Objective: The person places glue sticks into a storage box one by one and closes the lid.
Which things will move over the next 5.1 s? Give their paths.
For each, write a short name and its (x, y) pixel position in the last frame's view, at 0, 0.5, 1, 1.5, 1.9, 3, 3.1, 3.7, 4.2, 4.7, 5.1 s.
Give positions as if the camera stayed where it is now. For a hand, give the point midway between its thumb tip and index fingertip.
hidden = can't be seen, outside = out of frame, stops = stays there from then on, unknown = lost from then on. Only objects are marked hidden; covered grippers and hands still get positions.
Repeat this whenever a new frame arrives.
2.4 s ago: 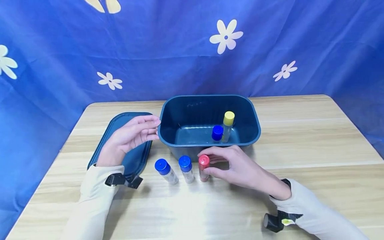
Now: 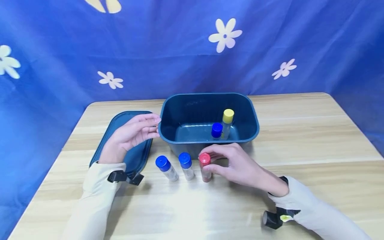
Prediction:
red-capped glue stick: (205, 167) (207, 167) (207, 167) (208, 166) (209, 165) (216, 160) (217, 157) (215, 138) (222, 115) (215, 118) (213, 119)
right hand: (192, 164) (191, 162) (193, 162) (195, 162) (195, 159) (205, 154) (207, 150) (204, 128) (214, 100) (208, 104) (206, 106)

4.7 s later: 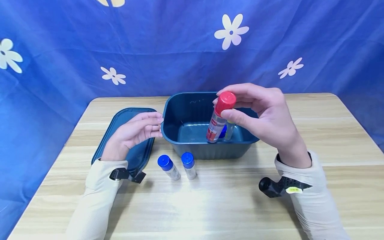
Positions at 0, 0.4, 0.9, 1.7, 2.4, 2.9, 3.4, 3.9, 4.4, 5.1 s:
red-capped glue stick: (220, 118) (218, 120) (218, 114) (221, 111) (220, 109) (220, 107) (219, 108) (217, 107) (213, 108) (210, 115)
right hand: (214, 103) (211, 105) (211, 100) (214, 97) (214, 96) (213, 94) (212, 96) (209, 96) (205, 98) (200, 106)

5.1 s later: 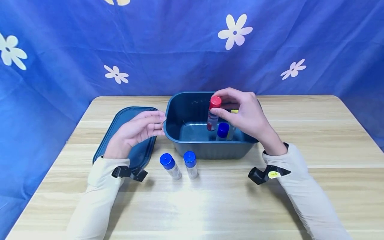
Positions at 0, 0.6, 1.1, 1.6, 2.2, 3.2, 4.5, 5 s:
red-capped glue stick: (214, 114) (214, 117) (213, 122) (213, 124) (212, 127) (191, 137) (191, 137) hidden
right hand: (203, 105) (201, 109) (202, 112) (201, 115) (200, 119) (193, 124) (174, 134) (176, 137)

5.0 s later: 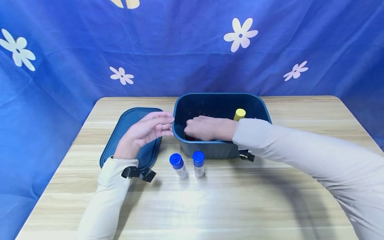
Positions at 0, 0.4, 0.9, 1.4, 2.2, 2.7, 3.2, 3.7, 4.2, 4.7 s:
red-capped glue stick: hidden hidden hidden hidden (200, 125) (213, 120) (222, 122) stops
right hand: (182, 138) (182, 138) (178, 141) (179, 136) (183, 119) (201, 110) (213, 110) (214, 114) (217, 110) (263, 98)

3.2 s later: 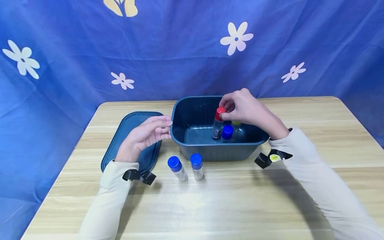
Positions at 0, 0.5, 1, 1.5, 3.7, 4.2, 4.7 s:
left hand: (161, 124) (161, 124) (162, 123) (161, 121) (185, 160) (188, 163) (189, 165)
right hand: (210, 112) (211, 116) (214, 112) (259, 99) unknown

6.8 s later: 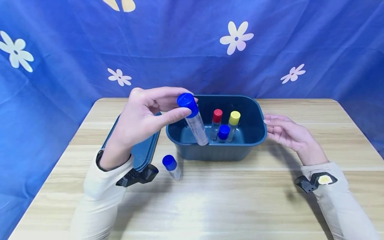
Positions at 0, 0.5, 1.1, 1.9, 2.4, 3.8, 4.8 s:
blue-capped glue stick: (194, 120) (194, 115) (196, 121) (204, 131) (205, 134) stops
left hand: (179, 106) (181, 104) (188, 111) (196, 125) (197, 128) (198, 134) (198, 130)

